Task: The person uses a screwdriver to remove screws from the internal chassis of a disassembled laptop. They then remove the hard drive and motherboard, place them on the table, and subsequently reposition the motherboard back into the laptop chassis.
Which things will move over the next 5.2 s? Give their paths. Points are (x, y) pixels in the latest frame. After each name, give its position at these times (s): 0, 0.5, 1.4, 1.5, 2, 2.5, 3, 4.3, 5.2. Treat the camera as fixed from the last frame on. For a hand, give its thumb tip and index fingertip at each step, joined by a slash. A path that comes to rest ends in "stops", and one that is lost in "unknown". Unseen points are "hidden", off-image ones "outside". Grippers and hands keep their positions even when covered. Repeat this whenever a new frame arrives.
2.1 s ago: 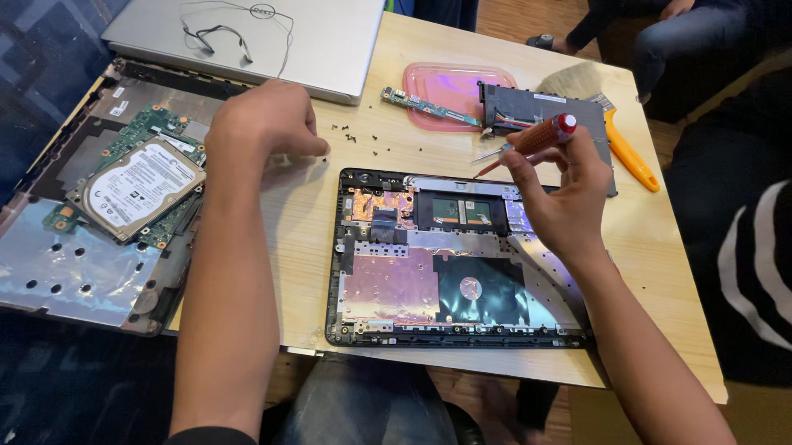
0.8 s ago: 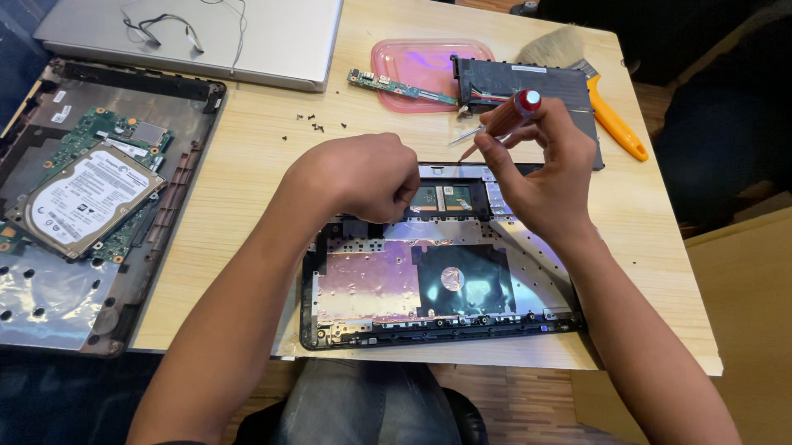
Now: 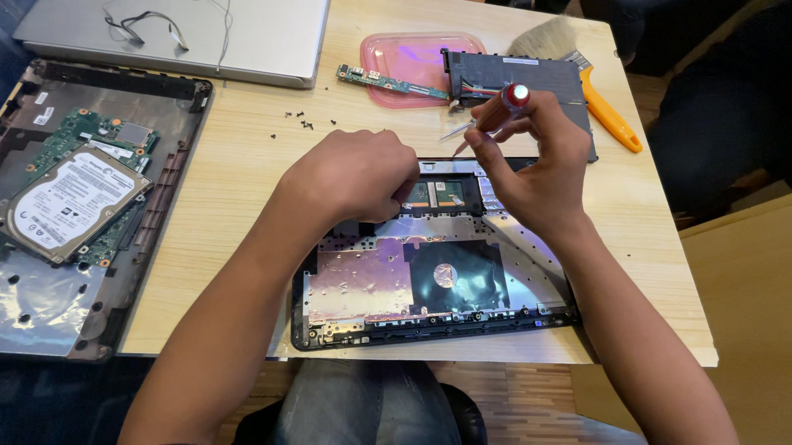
red-handled screwdriver: (494, 115) (494, 115) (497, 117) (496, 117) (510, 112) (474, 138) (462, 152) (454, 159) (414, 147)
left hand: (374, 197)/(389, 204) (379, 196)/(371, 210) (368, 196)/(382, 218) (372, 199)/(382, 216) (388, 212)/(377, 182) (373, 203)/(374, 198) (374, 214)/(373, 188) (380, 216)/(366, 194) (445, 101)/(432, 92)
right hand: (470, 128)/(491, 112) (471, 129)/(495, 112) (473, 131)/(495, 113) (470, 130)/(494, 113) (480, 130)/(507, 104) (454, 152)/(470, 128) (437, 175)/(453, 147) (428, 183)/(446, 155) (390, 175)/(421, 158)

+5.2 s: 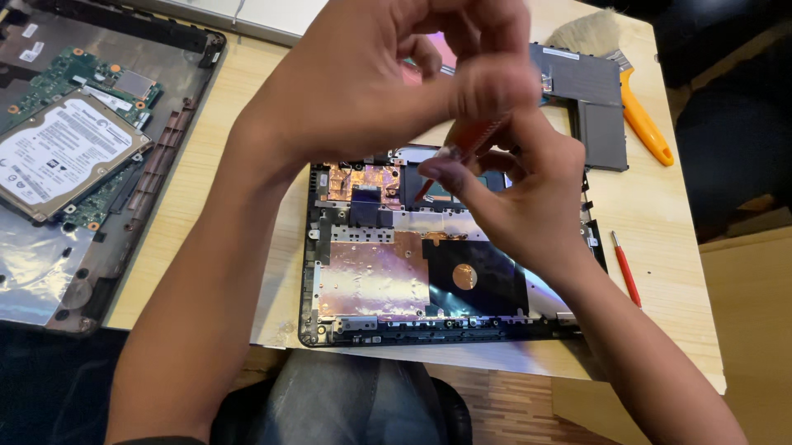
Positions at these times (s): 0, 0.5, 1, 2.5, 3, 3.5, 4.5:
left hand: (534, 86)/(511, 74) (466, 95)/(520, 87) (557, 134)/(568, 138) (482, 123)/(511, 97) (449, 96)/(532, 62) (507, 112)/(532, 96) (463, 68)/(453, 70)
right hand: (427, 164)/(464, 148) (444, 147)/(474, 120) (418, 184)/(445, 131) (462, 162)/(444, 117) (459, 154)/(444, 129) (471, 154)/(456, 110) (554, 67)/(590, 48)

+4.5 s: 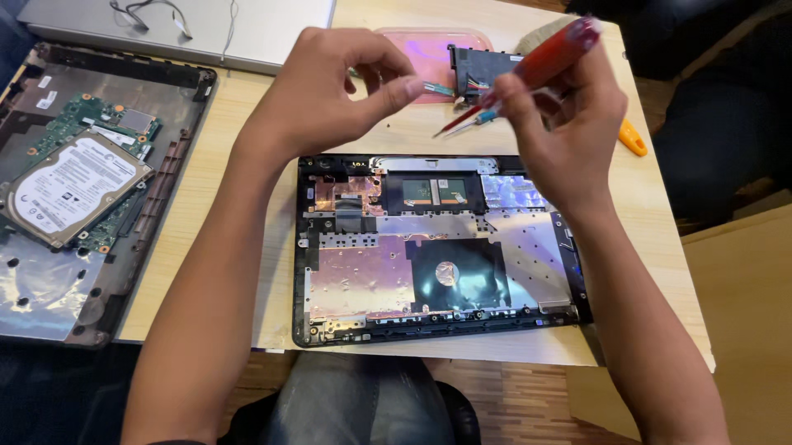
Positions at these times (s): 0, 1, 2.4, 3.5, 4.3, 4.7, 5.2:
red-handled screwdriver: (526, 74) (486, 133) (496, 136) stops
2.5-inch hard drive with white label: (77, 188) (77, 188) (63, 162) (447, 184) (452, 280) stops
left hand: (418, 85)/(411, 88) (341, 81)/(335, 90) (119, 182)/(19, 115) (420, 205)/(417, 201) (318, 240)/(317, 237) (322, 248)/(321, 239) (323, 250)/(323, 242)
right hand: (496, 77)/(527, 58) (492, 139)/(478, 118) (494, 124)/(487, 107) (443, 231)/(443, 132) (464, 322)/(436, 241) (459, 327)/(435, 244) (465, 323)/(439, 243)

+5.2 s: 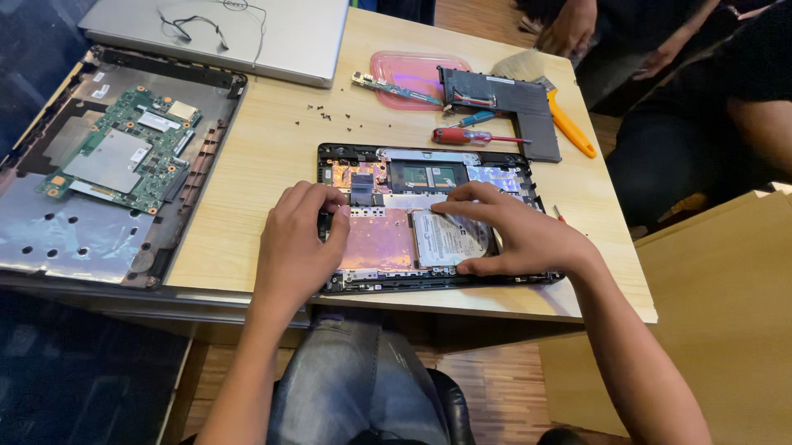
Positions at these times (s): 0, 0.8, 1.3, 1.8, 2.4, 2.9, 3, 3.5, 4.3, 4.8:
left hand: (344, 214)/(344, 208) (347, 214)/(347, 207) (353, 213)/(355, 203) (447, 260)/(429, 213) (443, 262)/(423, 208) (442, 267)/(427, 212) (441, 267)/(426, 212) (430, 262)/(422, 206) (436, 262)/(433, 215) (442, 261)/(430, 214)
right hand: (460, 273)/(438, 211) (458, 271)/(442, 202) (462, 271)/(447, 200) (486, 268)/(477, 200) (495, 258)/(481, 204) (496, 259)/(479, 217) (494, 260)/(482, 211) (487, 261)/(482, 204) (493, 264)/(494, 201) (496, 261)/(493, 198)

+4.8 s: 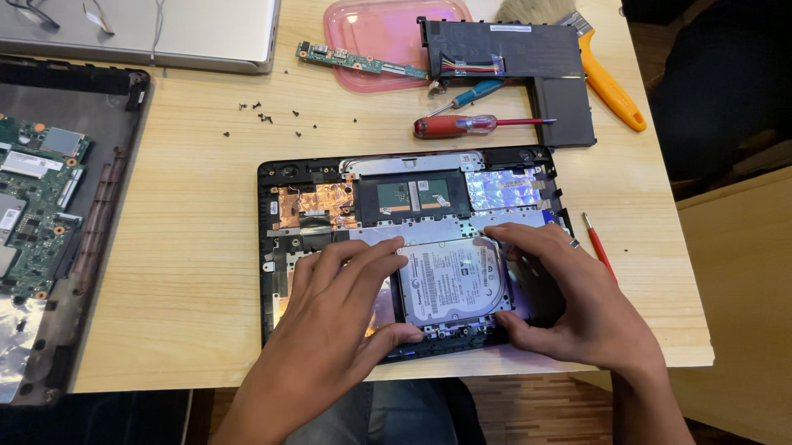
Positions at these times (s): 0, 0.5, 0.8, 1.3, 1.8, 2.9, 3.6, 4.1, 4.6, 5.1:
left hand: (421, 332)/(402, 265) (420, 330)/(403, 260) (421, 327)/(406, 254) (418, 329)/(405, 261) (424, 336)/(405, 252) (421, 336)/(404, 262) (415, 329)/(406, 263) (401, 321)/(406, 262) (421, 337)/(406, 261) (420, 336)/(406, 261)
right hand: (498, 317)/(492, 231) (495, 316)/(486, 238) (497, 313)/(487, 238) (498, 317)/(492, 234) (501, 319)/(488, 238) (497, 319)/(483, 241) (502, 320)/(487, 241) (514, 321)/(490, 240) stops

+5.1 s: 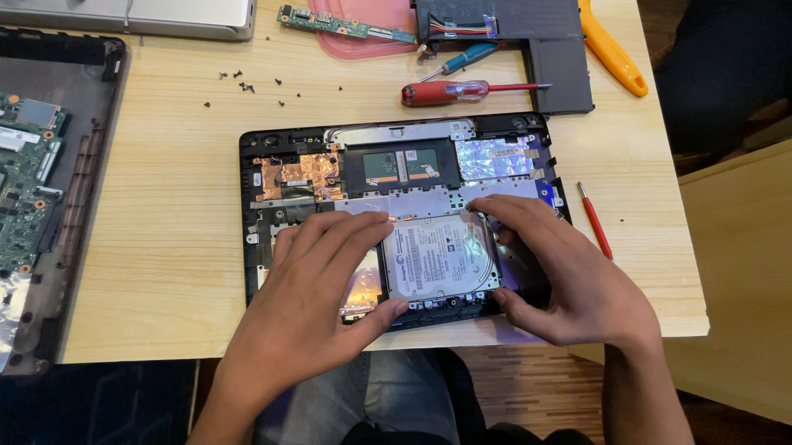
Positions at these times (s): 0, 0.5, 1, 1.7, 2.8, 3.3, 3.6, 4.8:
2.5-inch hard drive with white label: (439, 256) (440, 256) (439, 257) (428, 264) (483, 282) (414, 264) (414, 264) (425, 260)
left hand: (405, 306)/(390, 230) (406, 306)/(389, 230) (410, 311)/(390, 230) (374, 229)/(362, 255) (426, 299)/(420, 243) (298, 273)/(300, 246) (352, 295)/(338, 243) (383, 309)/(380, 236)
right hand: (497, 292)/(476, 205) (496, 292)/(476, 206) (498, 292)/(477, 206) (508, 264)/(505, 215) (462, 369)/(493, 212) (414, 317)/(403, 219) (406, 318)/(402, 223) (484, 295)/(470, 206)

